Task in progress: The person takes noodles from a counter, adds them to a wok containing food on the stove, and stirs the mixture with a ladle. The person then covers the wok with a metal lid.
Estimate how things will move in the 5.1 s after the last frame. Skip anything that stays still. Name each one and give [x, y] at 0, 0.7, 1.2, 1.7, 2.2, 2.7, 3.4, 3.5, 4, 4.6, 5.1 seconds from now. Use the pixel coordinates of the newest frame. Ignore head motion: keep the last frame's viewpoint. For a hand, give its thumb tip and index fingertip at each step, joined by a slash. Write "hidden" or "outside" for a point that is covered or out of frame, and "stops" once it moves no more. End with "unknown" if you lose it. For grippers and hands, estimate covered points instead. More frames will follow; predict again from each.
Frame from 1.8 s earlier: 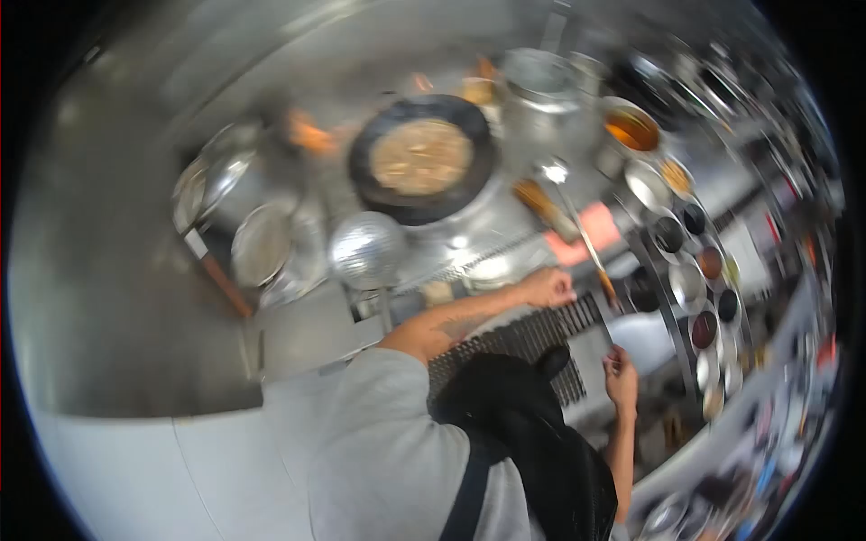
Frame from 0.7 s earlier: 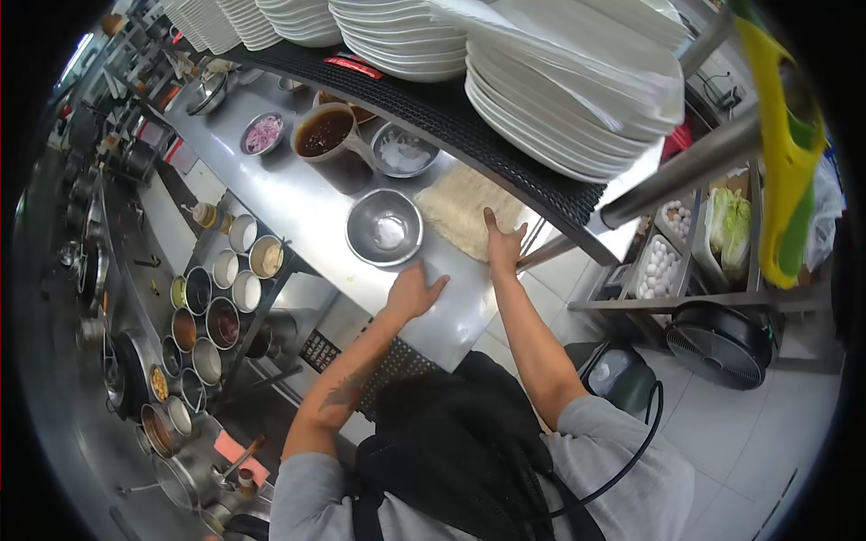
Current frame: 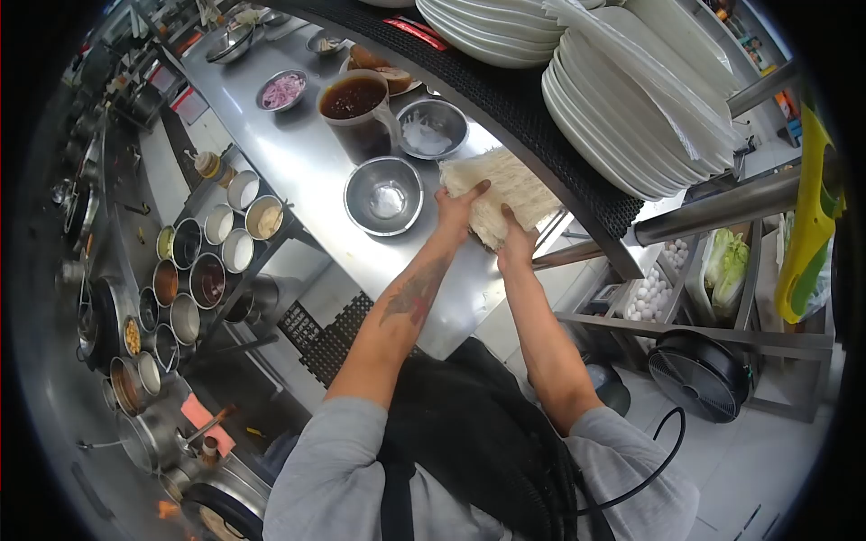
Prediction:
block of dried white noodles: [499, 195] [362, 330] outside outside outside outside outside outside [221, 540] [220, 540] [229, 540]
left hand: [482, 182]/[463, 185] [301, 374]/[310, 340] outside outside outside outside outside outside outside outside outside
right hand: [502, 206]/[516, 207] [450, 356]/[446, 349] [294, 447]/[296, 438] [218, 432]/[220, 427] [206, 414]/[209, 409] [211, 417]/[213, 409] [214, 415]/[216, 407] [214, 415]/[216, 407] [215, 416]/[217, 408] [218, 413]/[217, 407] [222, 412]/[223, 404]

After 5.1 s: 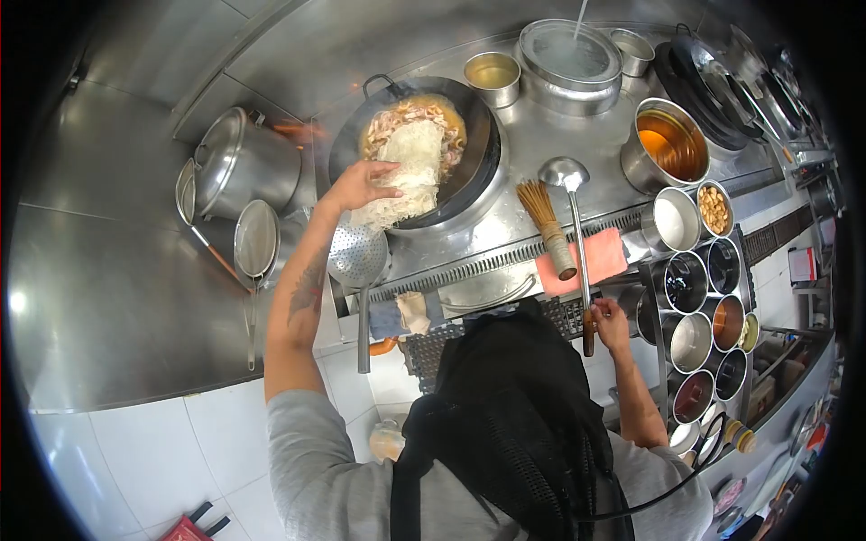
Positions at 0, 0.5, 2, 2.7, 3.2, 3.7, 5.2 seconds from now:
block of dried white noodles: [406, 172] [407, 172] [402, 174] [402, 174] [402, 174] [402, 174] [409, 142]
long steel ladle: [579, 243] [580, 241] [616, 82] [608, 135] [615, 192] [594, 228] [599, 225]
perforated steel skimmer: [356, 253] [356, 253] [301, 168] [578, 117] [393, 94] [355, 256] [352, 248]
left hand: [401, 195]/[400, 165] [384, 214]/[397, 172] [371, 326]/[363, 315] [549, 146]/[547, 152] [348, 291]/[340, 275] [361, 347]/[373, 352] [383, 175]/[386, 129]
right hand: [593, 307]/[597, 303] [594, 306]/[598, 302] [632, 138]/[637, 142] [625, 196]/[624, 202] [615, 287]/[631, 266] [606, 260]/[620, 239] [604, 306]/[621, 296]

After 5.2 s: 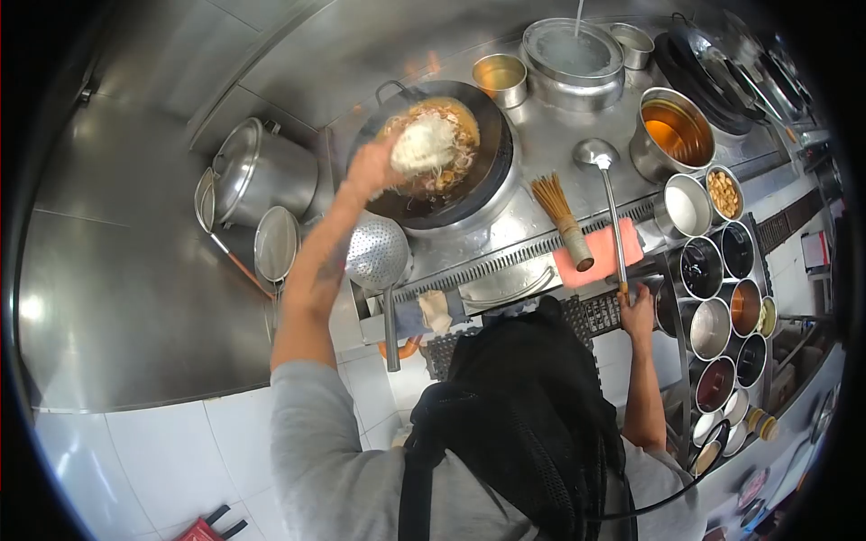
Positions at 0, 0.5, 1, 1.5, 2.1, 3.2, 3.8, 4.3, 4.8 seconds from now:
block of dried white noodles: [424, 143] [397, 146] [423, 165] [426, 160] [430, 166] [434, 170] [436, 174] [428, 164] [442, 166]
long steel ladle: [613, 216] [613, 210] [614, 191] [516, 130] [461, 140] [455, 148] [452, 155] [448, 108] [399, 123]
left hand: [401, 174]/[402, 129] [368, 135]/[385, 87] [391, 186]/[402, 145] [396, 195]/[405, 150] [404, 201]/[420, 162] [409, 203]/[423, 165] [408, 202]/[424, 165] [396, 185]/[411, 146] [417, 192]/[427, 157]
right hand: [622, 295]/[639, 285] [611, 296]/[625, 291] [617, 280]/[625, 282] [568, 211]/[578, 204] [524, 185]/[525, 164] [543, 200]/[538, 167] [534, 196]/[537, 183] [506, 143]/[504, 121] [471, 138]/[457, 121]

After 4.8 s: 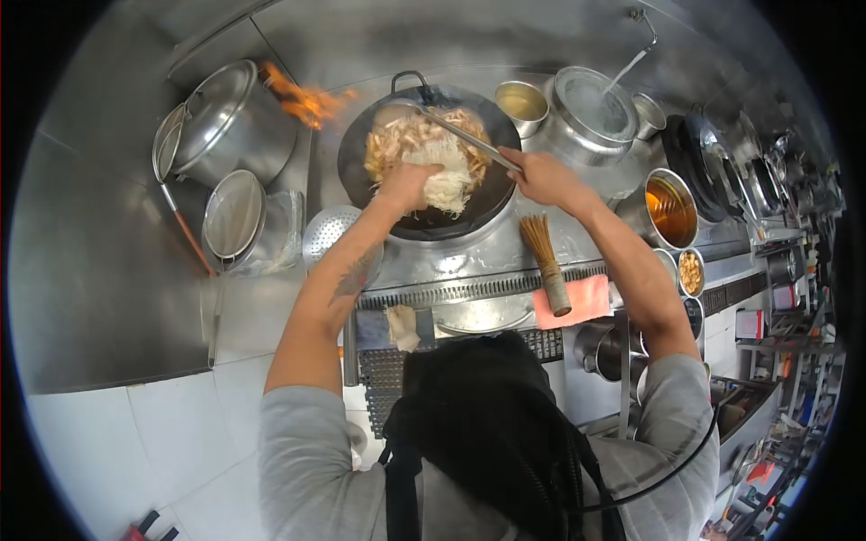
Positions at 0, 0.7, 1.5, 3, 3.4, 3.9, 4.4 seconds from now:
long steel ladle: [457, 133] [497, 151] [490, 146] [589, 265] [582, 268] stops
right hand: [513, 172]/[501, 149] [537, 197]/[533, 178] [542, 203]/[537, 174] [586, 338]/[594, 335] [428, 251]/[429, 230] [470, 282]/[474, 255] [569, 343]/[579, 339]

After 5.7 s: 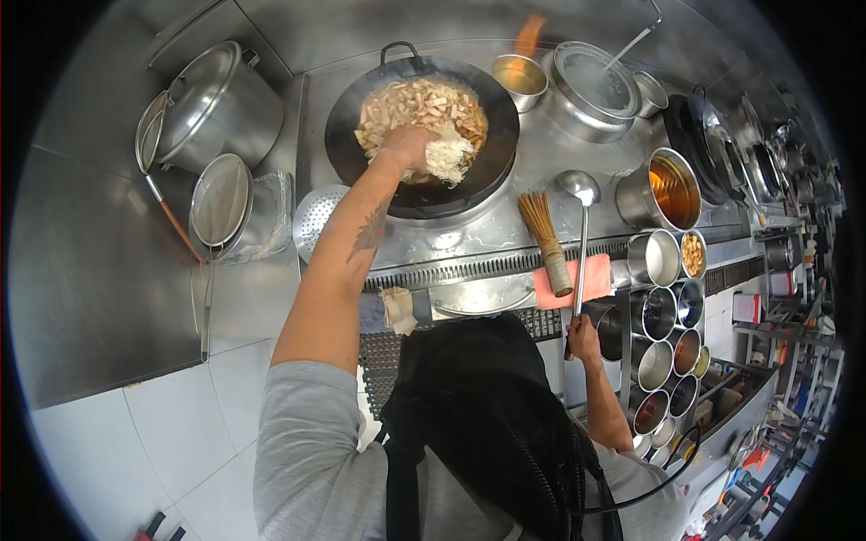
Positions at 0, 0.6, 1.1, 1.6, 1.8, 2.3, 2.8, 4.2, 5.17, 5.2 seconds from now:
long steel ladle: [583, 248] [583, 246] [588, 241] [656, 98] [652, 92] [655, 91] [661, 76] [478, 136] [493, 116] [495, 118]
left hand: [417, 171]/[439, 138] [415, 164]/[435, 134] [414, 164]/[438, 136] [416, 172]/[437, 141] [413, 176]/[436, 143] [415, 176]/[434, 142] [416, 174]/[434, 143] [428, 161]/[433, 137] [432, 155]/[434, 149] [432, 155]/[433, 150]
right hand: [570, 322]/[578, 321] [570, 324]/[576, 321] [570, 318]/[576, 319] [658, 115]/[651, 114] [667, 96]/[652, 93] [668, 97]/[653, 95] [673, 93]/[664, 93] [550, 220]/[544, 182] [568, 195]/[554, 158] [571, 197]/[557, 159]

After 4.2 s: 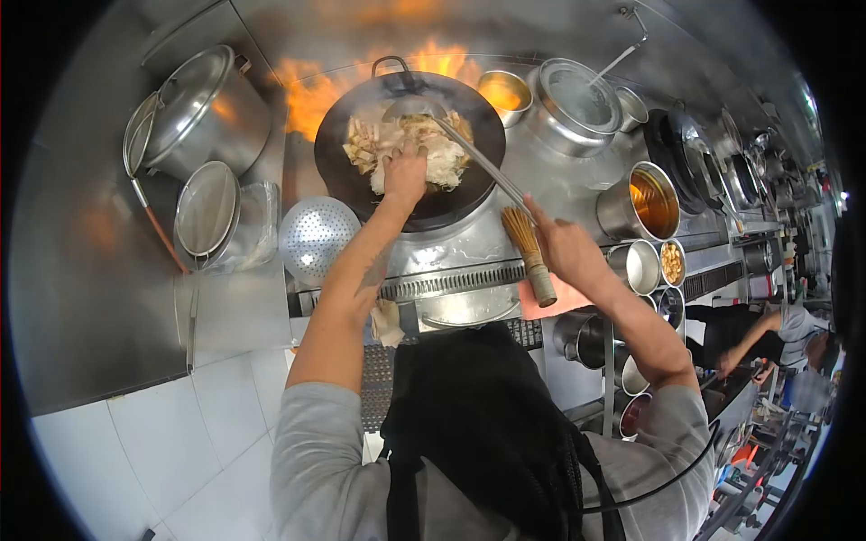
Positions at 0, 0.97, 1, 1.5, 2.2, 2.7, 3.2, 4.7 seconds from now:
block of dried white noodles: [437, 162] [437, 155] [438, 154] [419, 181] stops
long steel ladle: [472, 151] [484, 135] [486, 137] [476, 141] [494, 226] [498, 219] [509, 253] [479, 239]
small beige cloth: [386, 322] [386, 322] [386, 322] [386, 322] [383, 318] [381, 315] [427, 225] [425, 228]
left hand: [417, 175]/[423, 151] [420, 169]/[422, 163] [420, 169]/[421, 164] [462, 209]/[451, 218] [418, 285]/[404, 283] [405, 317]/[379, 315] [403, 202]/[426, 209] [419, 209]/[428, 217]
right hand: [538, 233]/[532, 196] [555, 208]/[542, 174] [558, 210]/[546, 174] [530, 210]/[526, 182] [565, 316]/[559, 283] [542, 320]/[534, 311] [579, 330]/[580, 307] [533, 311]/[536, 288]

